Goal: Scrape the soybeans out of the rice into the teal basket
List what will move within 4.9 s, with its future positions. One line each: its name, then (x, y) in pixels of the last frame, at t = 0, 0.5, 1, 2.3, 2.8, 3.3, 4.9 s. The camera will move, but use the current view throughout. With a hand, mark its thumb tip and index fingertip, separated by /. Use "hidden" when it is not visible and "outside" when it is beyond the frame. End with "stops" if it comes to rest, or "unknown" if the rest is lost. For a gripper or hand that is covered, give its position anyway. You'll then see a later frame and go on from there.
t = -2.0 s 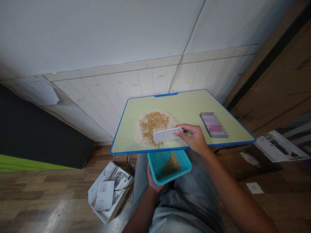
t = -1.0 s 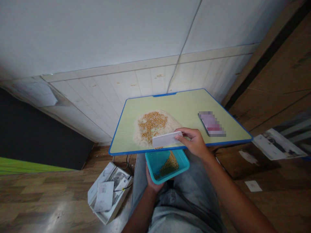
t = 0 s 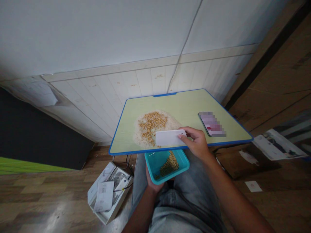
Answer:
white scraper card: (171, 138) (170, 141) (170, 139) (168, 143) (171, 143) (171, 143) (178, 132)
right hand: (176, 135)/(176, 132) (177, 136)/(175, 134) (177, 137)/(176, 134) (174, 145)/(178, 147) (177, 145)/(181, 147) (177, 146)/(181, 148) (185, 132)/(185, 132)

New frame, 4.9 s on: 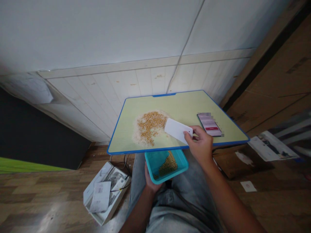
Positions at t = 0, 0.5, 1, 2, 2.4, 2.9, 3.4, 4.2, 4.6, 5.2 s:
white scraper card: (178, 131) (176, 133) (170, 137) (167, 140) (165, 141) (166, 144) (168, 144) (165, 143) (165, 143) (177, 131)
right hand: (185, 132)/(185, 132) (182, 133)/(182, 133) (177, 137)/(176, 137) (175, 138)/(174, 139) (172, 139)/(171, 140) (174, 141)/(173, 143) (176, 142)/(175, 144) (173, 141)/(172, 141) (172, 142)/(171, 142) (184, 131)/(184, 131)

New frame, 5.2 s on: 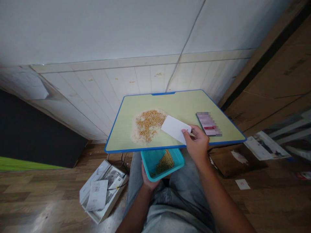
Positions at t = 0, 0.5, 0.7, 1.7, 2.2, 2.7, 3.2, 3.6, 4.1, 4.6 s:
white scraper card: (176, 129) (167, 129) (166, 127) (164, 132) (164, 134) (165, 134) (165, 137) (168, 134) (171, 130) (167, 137)
right hand: (183, 130)/(183, 129) (173, 128)/(172, 127) (173, 127)/(172, 126) (171, 130)/(170, 130) (171, 132)/(170, 132) (172, 133)/(172, 133) (171, 134)/(172, 135) (174, 131)/(174, 132) (177, 130)/(177, 130) (174, 135)/(175, 135)

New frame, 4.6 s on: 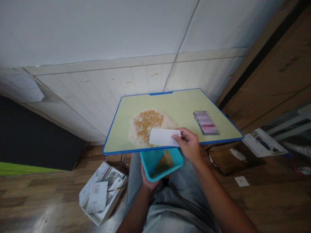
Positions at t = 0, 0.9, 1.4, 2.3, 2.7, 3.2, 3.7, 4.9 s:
white scraper card: (165, 137) (169, 140) (169, 138) (164, 139) (164, 138) (166, 140) (163, 141) (170, 120)
right hand: (171, 135)/(172, 135) (176, 136)/(177, 137) (176, 136)/(177, 137) (171, 136)/(172, 137) (171, 135)/(171, 136) (172, 136)/(173, 137) (170, 138)/(170, 138) (175, 120)/(174, 120)

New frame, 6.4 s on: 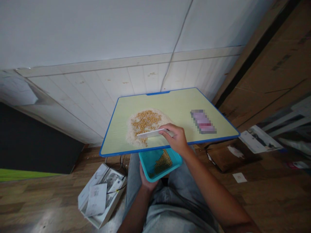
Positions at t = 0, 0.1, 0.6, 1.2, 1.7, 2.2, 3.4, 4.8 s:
white scraper card: (152, 133) (154, 134) (155, 136) (158, 137) (158, 139) (157, 140) (164, 136) (161, 139)
right hand: (158, 131)/(157, 132) (160, 131)/(159, 132) (161, 133)/(161, 134) (163, 133)/(164, 134) (163, 135)/(164, 136) (162, 136)/(164, 137) (169, 133)/(169, 132) (166, 135)/(167, 135)

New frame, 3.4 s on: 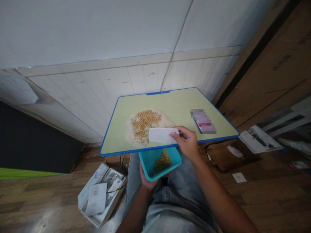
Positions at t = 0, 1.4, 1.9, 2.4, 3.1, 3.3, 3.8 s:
white scraper card: (164, 135) (160, 139) stops

